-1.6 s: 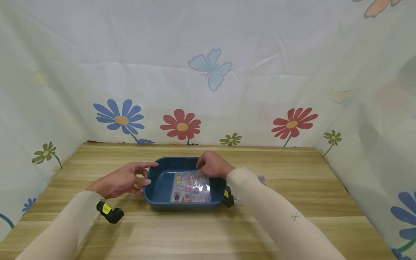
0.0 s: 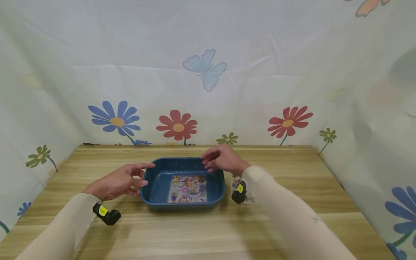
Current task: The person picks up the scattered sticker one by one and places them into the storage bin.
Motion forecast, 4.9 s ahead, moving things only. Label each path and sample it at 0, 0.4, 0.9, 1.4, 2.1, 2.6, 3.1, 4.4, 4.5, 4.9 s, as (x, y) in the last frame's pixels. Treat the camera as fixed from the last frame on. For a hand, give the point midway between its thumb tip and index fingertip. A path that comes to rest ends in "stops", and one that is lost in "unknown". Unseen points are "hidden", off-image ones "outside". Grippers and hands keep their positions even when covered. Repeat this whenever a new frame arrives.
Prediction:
right hand: (200, 161) (208, 159) (223, 159) (237, 162) (247, 170) (249, 174) (248, 173) (251, 166) stops

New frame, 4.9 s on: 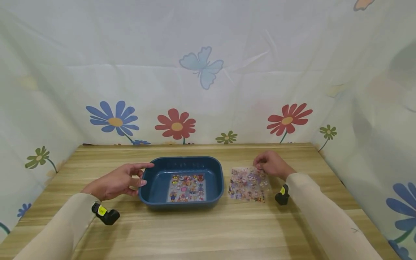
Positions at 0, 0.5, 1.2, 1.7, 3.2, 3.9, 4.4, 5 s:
clear cartoon sticker sheet: (250, 183) (250, 180) (250, 178) (247, 176) (224, 174) (212, 175) (204, 177) (193, 180)
right hand: (250, 165) (251, 162) (251, 158) (246, 158) (225, 155) (214, 157) (207, 159) (197, 161)

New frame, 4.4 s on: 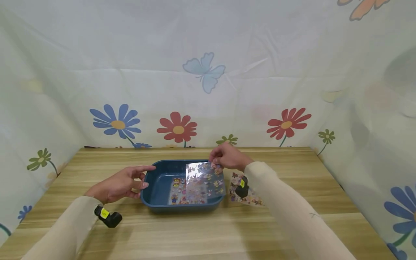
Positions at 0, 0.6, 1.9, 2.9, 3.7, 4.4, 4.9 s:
clear cartoon sticker sheet: (205, 180) (194, 183) (188, 187) (188, 189) stops
right hand: (208, 162) (198, 164) (193, 167) (191, 170) (193, 170) (196, 168) (204, 164)

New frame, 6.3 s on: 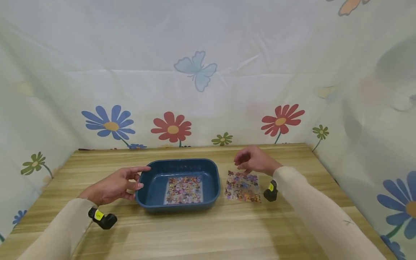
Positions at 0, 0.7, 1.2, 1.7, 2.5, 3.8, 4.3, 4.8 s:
clear cartoon sticker sheet: (242, 186) (242, 186) (242, 186) (244, 186) (245, 184) (242, 176) (237, 174) (231, 174)
right hand: (232, 164) (243, 170) (246, 174) (244, 172) (241, 166) (240, 157) (235, 155) (229, 155)

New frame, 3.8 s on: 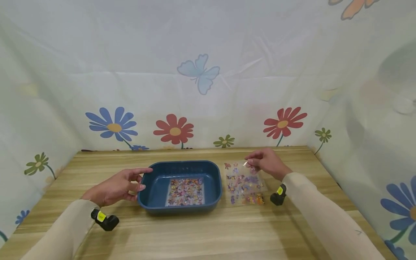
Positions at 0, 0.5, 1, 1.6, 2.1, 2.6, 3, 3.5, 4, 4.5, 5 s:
clear cartoon sticker sheet: (244, 178) (239, 177) (233, 177) (223, 177) (215, 177) (207, 178) (200, 179) (192, 181) (187, 184) (186, 187) (186, 190)
right hand: (242, 159) (237, 158) (231, 157) (222, 157) (216, 157) (208, 157) (203, 157) (195, 159) (190, 164) (190, 168) (189, 171)

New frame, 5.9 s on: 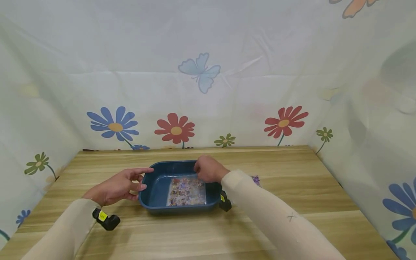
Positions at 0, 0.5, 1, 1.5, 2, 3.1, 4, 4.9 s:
right hand: (192, 172) (194, 171) (195, 168) (199, 163) (209, 161) (238, 165) (250, 175) (249, 172)

